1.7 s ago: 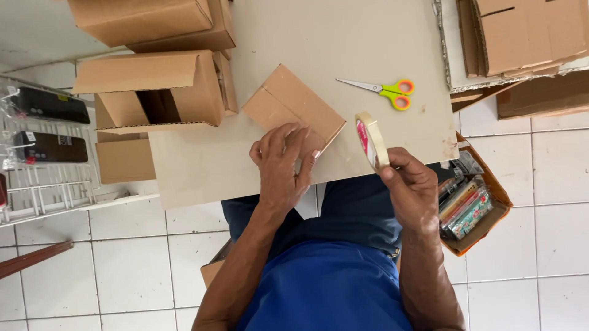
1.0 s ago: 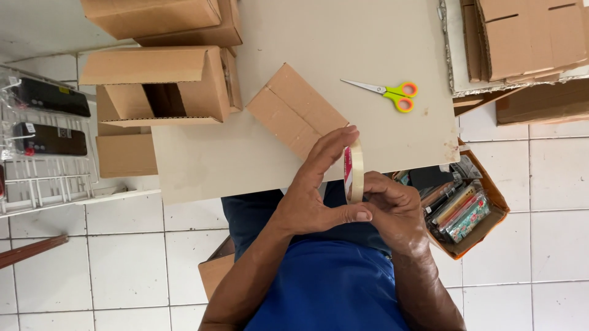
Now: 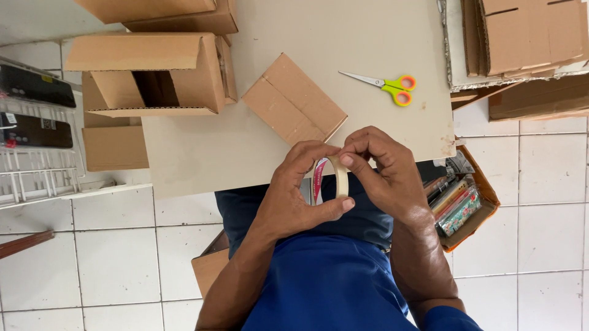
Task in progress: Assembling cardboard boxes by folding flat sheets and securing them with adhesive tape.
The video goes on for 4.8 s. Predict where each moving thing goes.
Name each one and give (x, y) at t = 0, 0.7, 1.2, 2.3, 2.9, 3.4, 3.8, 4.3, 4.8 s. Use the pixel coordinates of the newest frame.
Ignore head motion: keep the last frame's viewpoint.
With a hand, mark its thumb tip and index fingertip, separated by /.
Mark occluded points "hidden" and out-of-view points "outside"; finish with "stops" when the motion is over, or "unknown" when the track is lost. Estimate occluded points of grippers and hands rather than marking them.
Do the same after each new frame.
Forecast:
roll of clear adhesive tape: (330, 181) (325, 184) (326, 197) (326, 207) (318, 181) (308, 193) (309, 201) (311, 207) (314, 207)
yellow-green and orange scissors: (385, 85) (385, 85) (385, 85) (385, 85) (388, 92) (401, 141) (401, 182) (389, 179) (384, 175)
left hand: (353, 207)/(340, 150) (350, 210)/(330, 148) (348, 201)/(335, 162) (341, 209)/(341, 171) (334, 181)/(328, 142) (327, 197)/(323, 154) (330, 206)/(326, 160) (331, 213)/(333, 171) (333, 210)/(336, 171)
right hand: (340, 156)/(338, 157) (339, 167)/(336, 165) (344, 157)/(342, 163) (393, 98)/(392, 83) (404, 110)/(404, 90) (409, 163)/(395, 140) (426, 198)/(395, 183) (414, 194)/(382, 177) (408, 186)/(381, 175)

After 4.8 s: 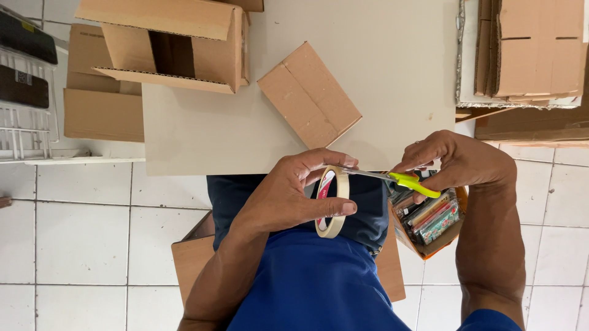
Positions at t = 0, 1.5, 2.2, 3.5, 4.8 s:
small brown cardboard box: (309, 97) (309, 97) (309, 97) (306, 101) (298, 127)
roll of clear adhesive tape: (331, 201) (334, 195) (340, 199) (427, 137) (429, 141)
yellow-green and orange scissors: (394, 178) (383, 108) stops
left hand: (353, 207)/(356, 167) (362, 207)/(365, 156) (365, 211)/(368, 148) (318, 127)/(348, 108) (329, 128)/(329, 122)
right hand: (415, 192)/(389, 178) (382, 148)/(367, 141) (385, 153)/(385, 158) (410, 156)/(429, 144) (352, 132)/(344, 129)

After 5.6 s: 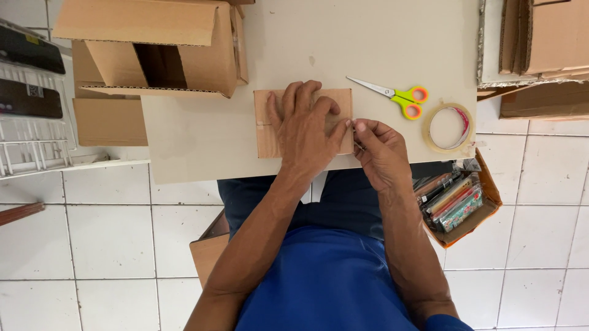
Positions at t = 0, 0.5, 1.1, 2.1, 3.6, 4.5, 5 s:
small brown cardboard box: (304, 123) (303, 123) (304, 123) (332, 142) (276, 115) (130, 40) (91, 48)
left hand: (344, 122)/(335, 116) (343, 120)/(333, 113) (340, 122)/(335, 112) (253, 175)/(260, 139) (138, 222)/(114, 185) (135, 84)/(75, 31) (138, 108)/(58, 38)
right hand: (356, 123)/(352, 122) (351, 120)/(366, 113) (352, 129)/(353, 118) (416, 137)/(392, 130) (346, 146)/(347, 92) (192, 71)/(239, 3) (169, 93)/(222, 5)

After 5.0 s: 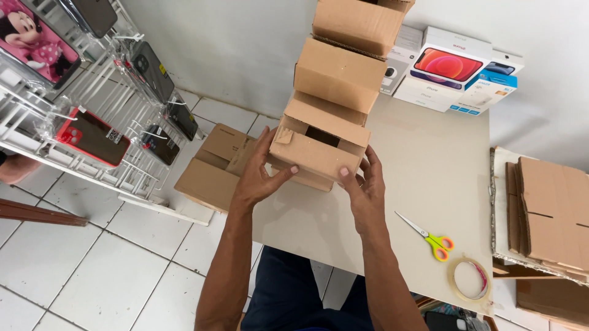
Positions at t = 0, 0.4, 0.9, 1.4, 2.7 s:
small brown cardboard box: (320, 141) (346, 76) (364, 21) (364, 34) (364, 34)
left hand: (298, 171)/(280, 129) (316, 110)/(282, 51) (346, 44)/(318, 10) (322, 63)/(290, 25) unknown
right hand: (341, 169)/(367, 144) (363, 138)/(410, 86) (363, 64)/(409, 28) (367, 84)/(424, 50) (354, 277)/(346, 279)

